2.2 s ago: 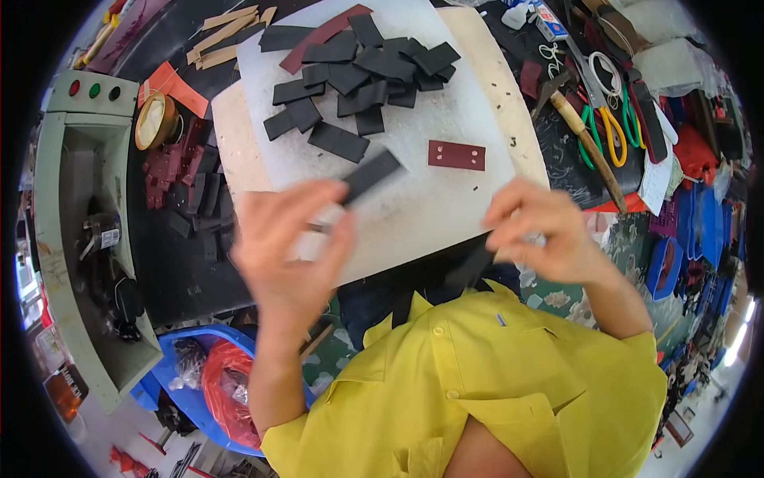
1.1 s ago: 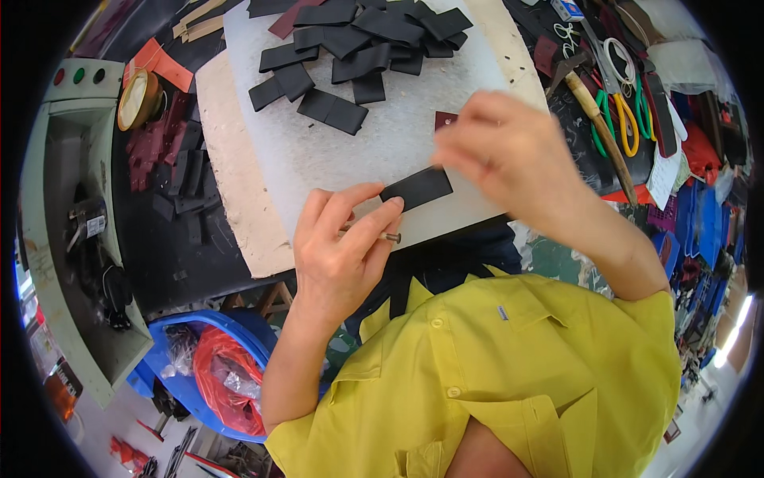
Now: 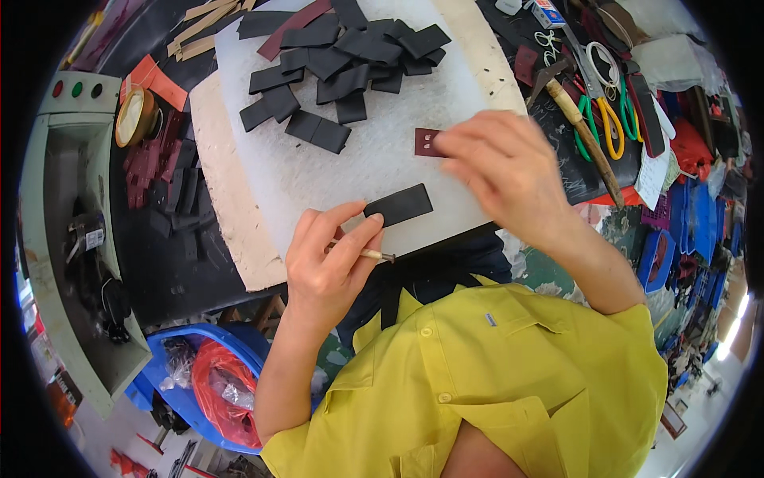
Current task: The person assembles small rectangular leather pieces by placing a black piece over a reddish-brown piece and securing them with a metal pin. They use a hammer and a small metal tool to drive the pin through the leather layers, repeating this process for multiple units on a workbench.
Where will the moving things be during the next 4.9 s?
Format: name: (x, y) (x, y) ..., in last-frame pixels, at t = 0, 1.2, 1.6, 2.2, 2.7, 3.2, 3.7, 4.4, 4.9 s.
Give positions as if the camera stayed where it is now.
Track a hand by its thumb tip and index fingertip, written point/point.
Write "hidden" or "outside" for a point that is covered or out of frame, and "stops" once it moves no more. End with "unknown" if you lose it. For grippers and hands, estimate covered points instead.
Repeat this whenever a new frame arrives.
maroon leather template with holes: (439, 143) (398, 207) (403, 204) (400, 206) (397, 207) (398, 206) (399, 207) (400, 205) (395, 209)
small metal punch with wrapped grip: (370, 253) (375, 248) (373, 246) (372, 245) (374, 246) (373, 246) (374, 246) (372, 243) (366, 214)
left hand: (370, 232)/(375, 220) (380, 233)/(384, 216) (375, 233)/(382, 217) (375, 230)/(381, 216) (378, 231)/(382, 217) (378, 229)/(381, 216) (377, 230)/(380, 219) (374, 231)/(379, 219) (354, 224)/(354, 223)
right hand: (454, 165)/(453, 145) (416, 199)/(422, 192) (429, 176)/(441, 155) (434, 205)/(430, 182) (413, 200)/(419, 190) (419, 183)/(425, 171) (438, 214)/(439, 202) (433, 213)/(434, 198) (432, 213)/(439, 202)

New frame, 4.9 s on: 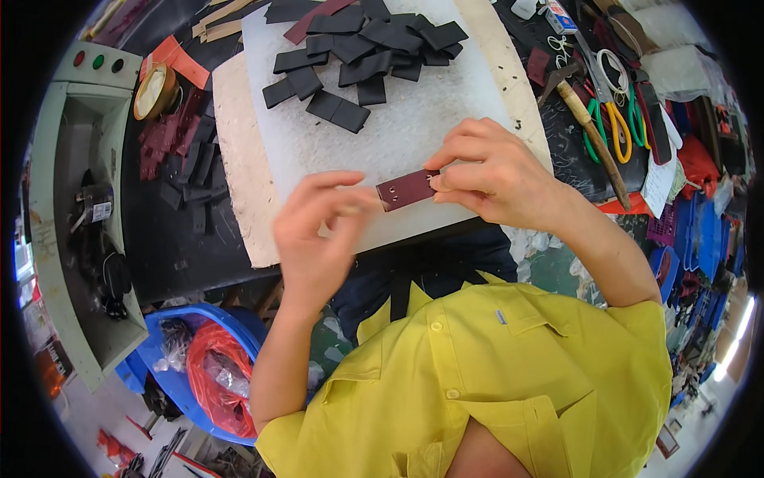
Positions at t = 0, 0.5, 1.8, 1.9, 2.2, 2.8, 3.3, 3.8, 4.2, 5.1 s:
maroon leather template with holes: (407, 190) (417, 188) (433, 187) stops
small metal punch with wrapped grip: (378, 193) (373, 155) (400, 178) (404, 179) (427, 179) (422, 165) (375, 161) (414, 158) (442, 146) (338, 181)
hammer with wooden handle: (580, 116) (580, 116) (583, 114) (585, 115) (607, 118) (545, 178) (523, 193) (528, 174) (587, 115) (510, 190)
left hand: (365, 203)/(366, 202) (403, 158)/(397, 128) (417, 178)/(406, 183) (418, 178)/(408, 184) (435, 180)/(419, 191) (433, 176)/(421, 179) (399, 160)/(397, 162) (432, 161)/(415, 172) (444, 162)/(424, 176) (366, 181)/(360, 185)
right hand: (443, 199)/(450, 188) (444, 198)/(447, 190) (575, 114)/(588, 108) (575, 114)/(590, 109) (580, 134)/(599, 126) (539, 191)/(573, 180) (520, 206)/(544, 191) (530, 188)/(559, 174) (590, 124)/(615, 117) (521, 201)/(537, 180)

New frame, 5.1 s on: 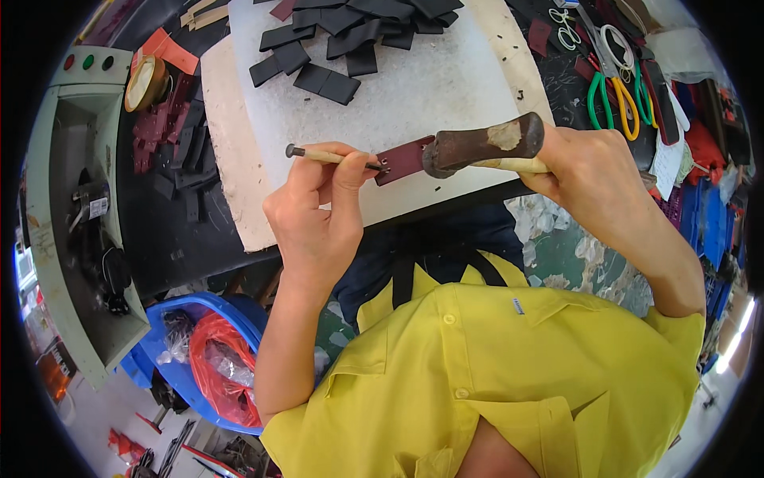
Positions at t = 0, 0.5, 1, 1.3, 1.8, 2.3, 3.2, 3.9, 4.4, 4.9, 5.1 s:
maroon leather template with holes: (405, 160) (405, 160) (405, 160) (405, 160) (405, 160) (405, 160) (405, 160) (397, 159) (462, 84) stops
small metal punch with wrapped grip: (328, 157) (350, 157) (389, 165) (398, 155) (326, 147) (349, 142) (415, 142) (384, 172) (222, 113) (263, 119) (261, 120)
hammer with wooden handle: (513, 160) (514, 158) (533, 102) (524, 88) (483, 146) (489, 151) (591, 75) (576, 83) stops
black rectangular piece: hidden hidden hidden hidden hidden hidden hidden (400, 176) (190, 149) stops
black rectangular piece: (439, 6) (439, 6) (439, 6) (439, 6) (439, 6) (439, 6) (439, 6) (439, 6) (443, 8) (411, 132) (394, 206)
left hand: (358, 155)/(352, 160) (369, 160)/(360, 166) (388, 166)/(378, 174) (396, 158)/(381, 166) (357, 147)/(354, 150) (365, 148)/(358, 152) (400, 158)/(388, 154) (395, 191)/(384, 150) (245, 106)/(222, 96) (259, 86)/(254, 74) (272, 92)/(261, 84)
right hand: (525, 174)/(542, 151) (525, 174)/(543, 151) (536, 129)/(572, 125) (551, 104)/(578, 93) (498, 163)/(520, 147) (499, 167)/(519, 150) (587, 78)/(591, 69) (431, 166)/(428, 150) (460, 7)/outside (450, 172)/(435, 158) (445, 196)/(432, 184)

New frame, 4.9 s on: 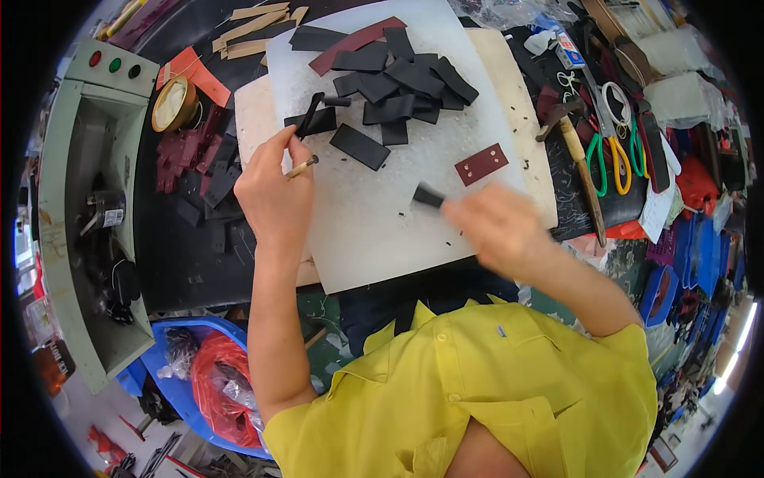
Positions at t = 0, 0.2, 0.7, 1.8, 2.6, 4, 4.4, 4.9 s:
maroon leather template with holes: (481, 164) (481, 164) (481, 164) (481, 164) (481, 164) (425, 227) stops
small metal punch with wrapped grip: (298, 168) (296, 169) (308, 157) (388, 282) (391, 284) (390, 283) (390, 280) (387, 278)
black rectangular piece: (432, 197) (415, 262) (453, 214) (429, 226) (428, 224) hidden hidden hidden
black rectangular piece: (320, 105) (341, 123) (352, 122) stops
left hand: (297, 137)/(292, 124) (308, 144)/(298, 134) (324, 138)/(308, 129) (404, 249)/(408, 235) (396, 245)/(406, 236) (403, 246)/(409, 232) stops
right hand: (463, 234)/(452, 223) (458, 256)/(448, 246) (472, 223)/(463, 207) (448, 223)/(450, 213) (475, 200)/(473, 188) (440, 218)/(446, 214) (463, 211)/(472, 192) (459, 233)/(460, 224)

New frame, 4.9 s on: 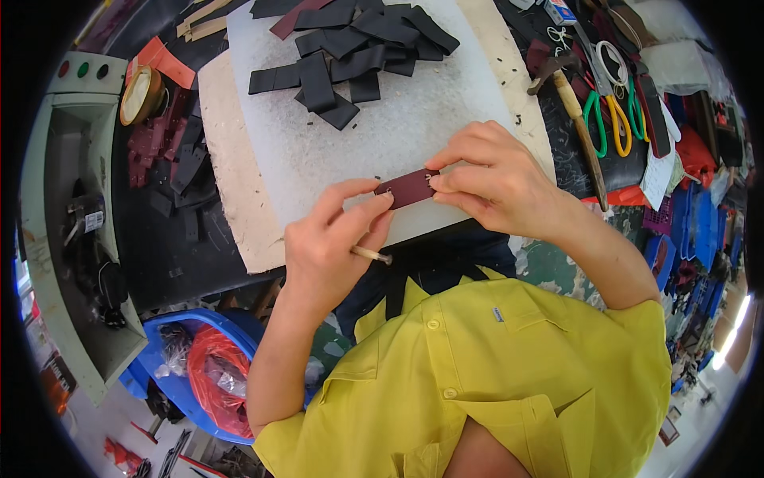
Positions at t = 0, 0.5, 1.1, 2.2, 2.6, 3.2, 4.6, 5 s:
maroon leather template with holes: (408, 189) (411, 190) (424, 190) hidden hidden (413, 193) stops
small metal punch with wrapped grip: (366, 252) (341, 149) (372, 166) (439, 163) (432, 165) (379, 165) (350, 172) (335, 187)
hammer with wooden handle: (573, 108) (573, 108) (573, 108) (675, 146) (543, 153) (518, 182) (501, 182) (502, 184)
left hand: (383, 213)/(384, 201) (365, 152)/(366, 129) (405, 169)/(398, 172) (437, 176)/(418, 188) (435, 174)/(419, 184) (406, 161)/(398, 165) (378, 172)/(370, 174) (365, 186)/(355, 194)
right hand: (446, 197)/(446, 187) (446, 194)/(448, 190) (443, 194)/(445, 184) (645, 221)/(648, 179) (545, 178)/(575, 167) (523, 201)/(544, 184) (519, 192)/(531, 178) (520, 195)/(534, 181)

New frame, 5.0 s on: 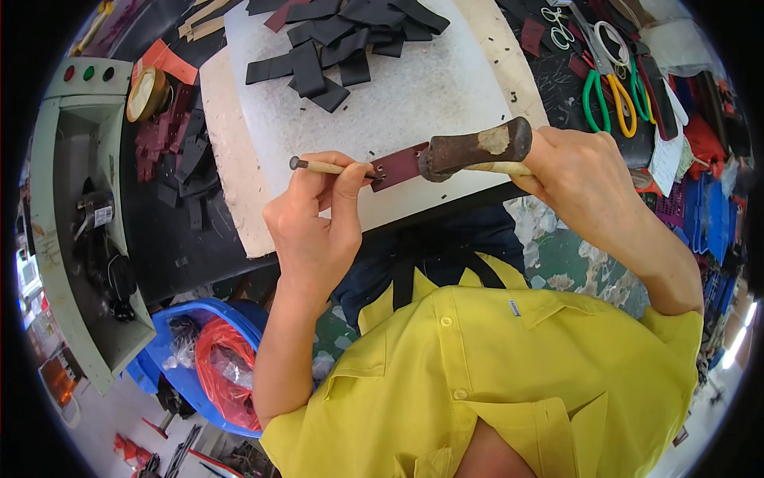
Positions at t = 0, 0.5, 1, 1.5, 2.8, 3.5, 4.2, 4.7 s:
small metal punch with wrapped grip: (328, 167) (364, 171) (387, 153) (388, 156) (365, 149) (363, 162) (173, 183) (276, 132)
hammer with wooden handle: (499, 163) (500, 150) (505, 99) (516, 90) (542, 24) (584, 98) stops
black rectangular piece: (307, 69) (307, 69) (307, 69) (307, 69) (307, 69) (307, 69) (307, 69) (283, 78)
black rectangular piece: (423, 13) (423, 13) (423, 13) (423, 13) (423, 13) (423, 13) (423, 13) (448, 51)
left hand: (357, 166)/(347, 175) (374, 171)/(364, 176) (393, 166)/(377, 174) (392, 168)/(376, 177) (377, 157)/(366, 164) (375, 165)/(366, 166) (208, 158)/(190, 153) (292, 106)/(278, 91)
right hand: (518, 171)/(530, 154) (518, 163)/(532, 145) (517, 125)/(538, 107) (525, 128)/(550, 110) (525, 90)/(546, 84) (503, 120)/(508, 104) (455, 51)/(459, 29) (458, 68)/(440, 48)

